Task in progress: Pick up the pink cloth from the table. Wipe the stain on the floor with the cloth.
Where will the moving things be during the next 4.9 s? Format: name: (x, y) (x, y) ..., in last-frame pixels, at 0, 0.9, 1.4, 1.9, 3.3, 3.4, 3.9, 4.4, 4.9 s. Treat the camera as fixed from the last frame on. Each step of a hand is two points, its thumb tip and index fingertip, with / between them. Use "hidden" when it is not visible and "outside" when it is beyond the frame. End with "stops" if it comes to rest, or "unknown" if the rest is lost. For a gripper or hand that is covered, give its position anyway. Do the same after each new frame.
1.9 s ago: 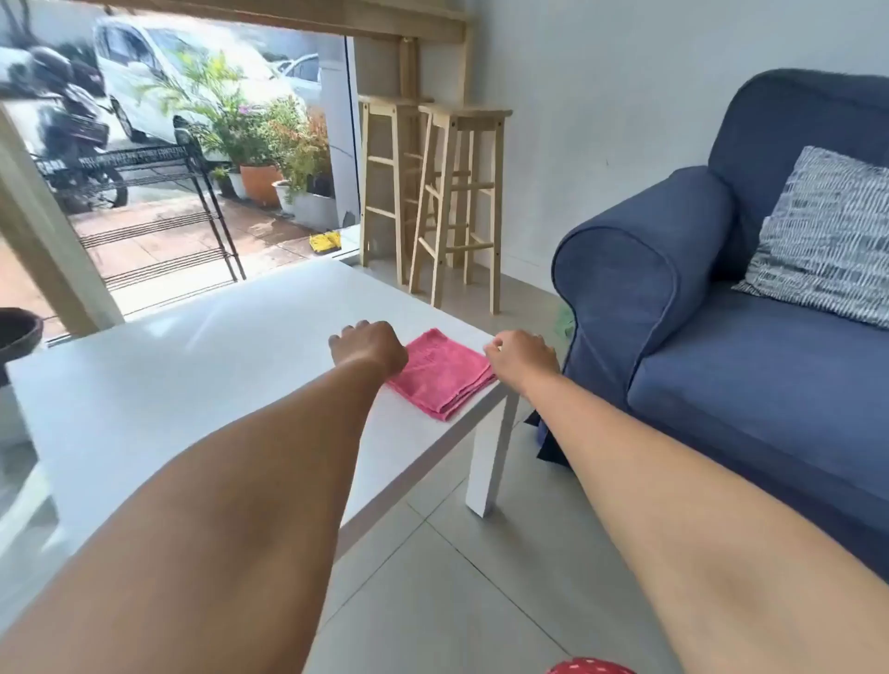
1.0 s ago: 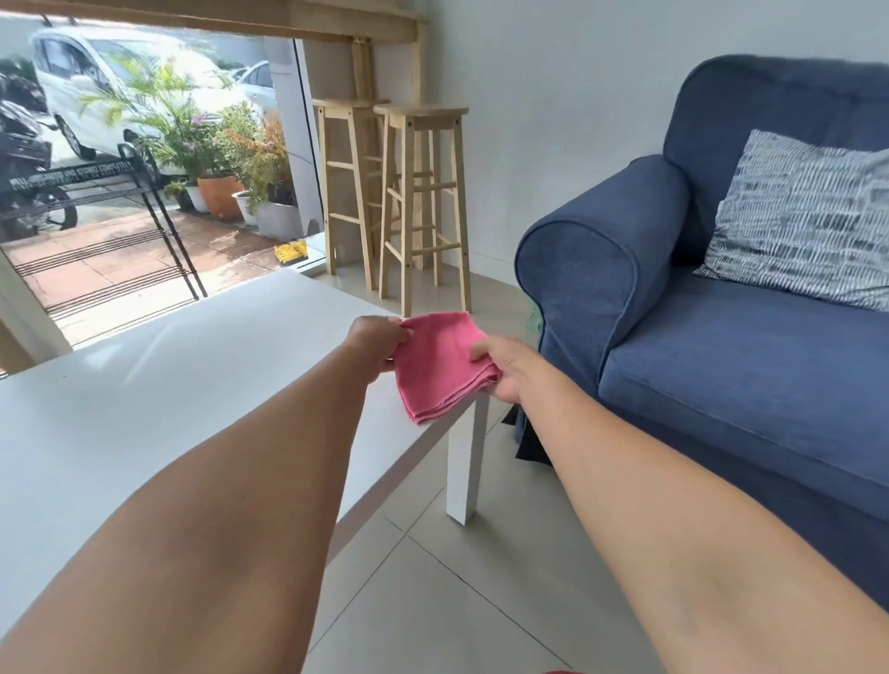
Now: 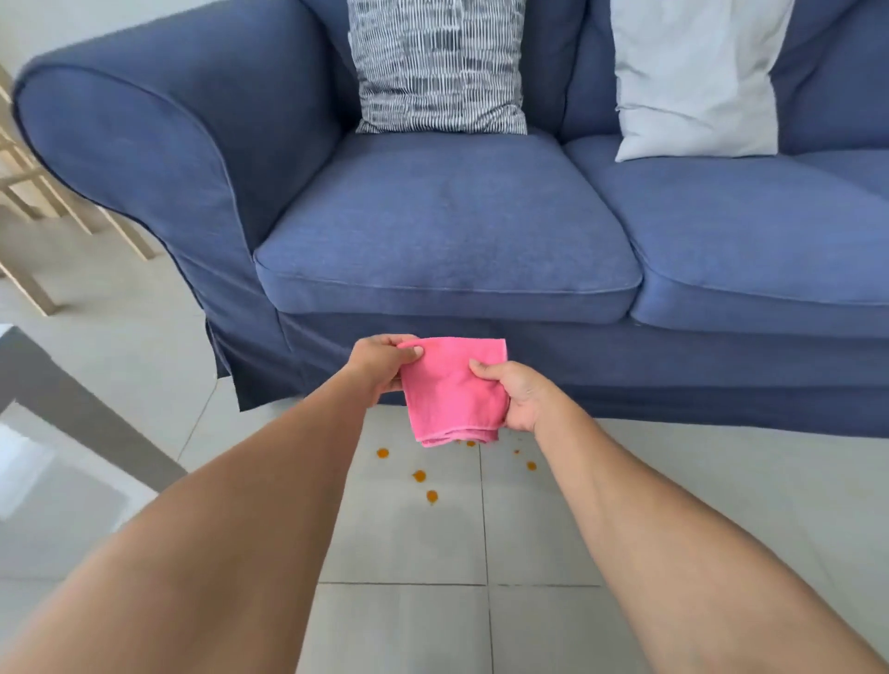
pink cloth: (454, 389) (514, 485) (532, 506) (547, 443) (447, 457) (457, 474) (428, 481) (432, 482) (438, 447)
left hand: (421, 355)/(422, 347) (412, 482)/(403, 464) (398, 498)/(378, 476) (398, 497)/(378, 475) (369, 497)/(351, 473) stops
right hand: (461, 369)/(460, 373) (485, 507)/(491, 484) (504, 534)/(506, 498) (515, 443)/(527, 423) (423, 483)/(421, 456) (439, 503)/(430, 475) (407, 514)/(400, 482) (408, 516)/(404, 484) (410, 470)/(414, 441)

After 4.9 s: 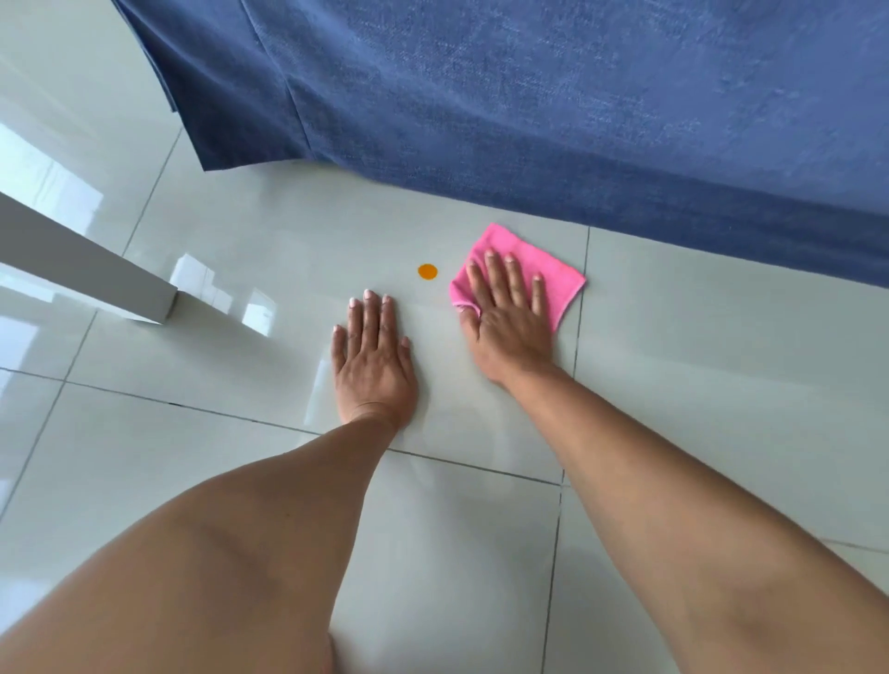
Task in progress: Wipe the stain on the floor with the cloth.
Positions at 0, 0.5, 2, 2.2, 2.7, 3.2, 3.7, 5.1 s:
pink cloth: (518, 279) (560, 253) (406, 250) (507, 319) (584, 272) (789, 287) (771, 376) (630, 327)
left hand: (396, 338)/(381, 298) (349, 320)/(322, 284) (346, 323)/(327, 284) (359, 315)/(351, 273) (486, 286)/(473, 248) (488, 285)/(473, 248) (488, 286)/(470, 249) (334, 363)/(300, 332)
right hand: (468, 306)/(480, 262) (512, 261)/(526, 226) (370, 285)/(363, 246) (475, 363)/(463, 321) (539, 303)/(541, 260) (729, 275)/(756, 250) (712, 396)/(724, 350) (583, 330)/(601, 286)

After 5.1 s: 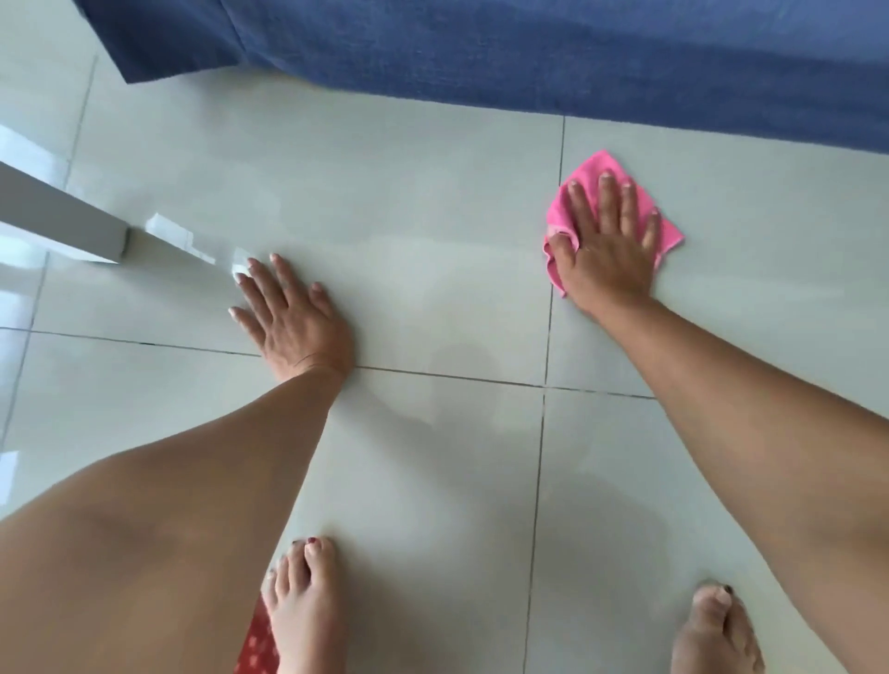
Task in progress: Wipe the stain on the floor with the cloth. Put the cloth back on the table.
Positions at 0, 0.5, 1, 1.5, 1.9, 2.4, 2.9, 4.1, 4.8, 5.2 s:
pink cloth: (611, 222) (514, 256) (548, 274) (484, 147) (668, 211) (499, 219) (567, 207) (402, 4) hidden hidden
left hand: (305, 288)/(265, 259) (308, 288)/(268, 260) (384, 212)/(350, 178) (389, 206)/(362, 171) (387, 207)/(361, 172) (387, 207)/(361, 171) (390, 208)/(362, 173) outside unknown
right hand: (561, 230)/(580, 181) (483, 295)/(469, 239) (516, 318)/(502, 261) (440, 166)/(446, 116) (627, 229)/(631, 178) (461, 263)/(460, 203) (514, 222)/(538, 168) outside unknown

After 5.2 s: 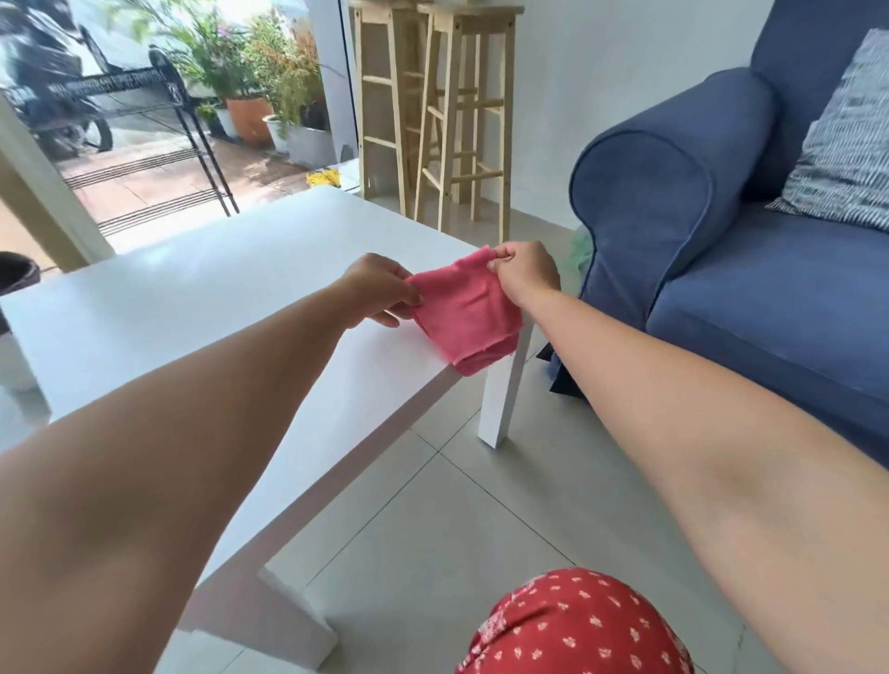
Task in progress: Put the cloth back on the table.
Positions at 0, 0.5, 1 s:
pink cloth: (467, 308) (435, 309) (443, 312)
left hand: (413, 304)/(416, 297) (384, 302)/(400, 276) (429, 305)/(418, 277)
right hand: (492, 260)/(482, 259) (467, 263)/(452, 247) (455, 280)/(446, 272)

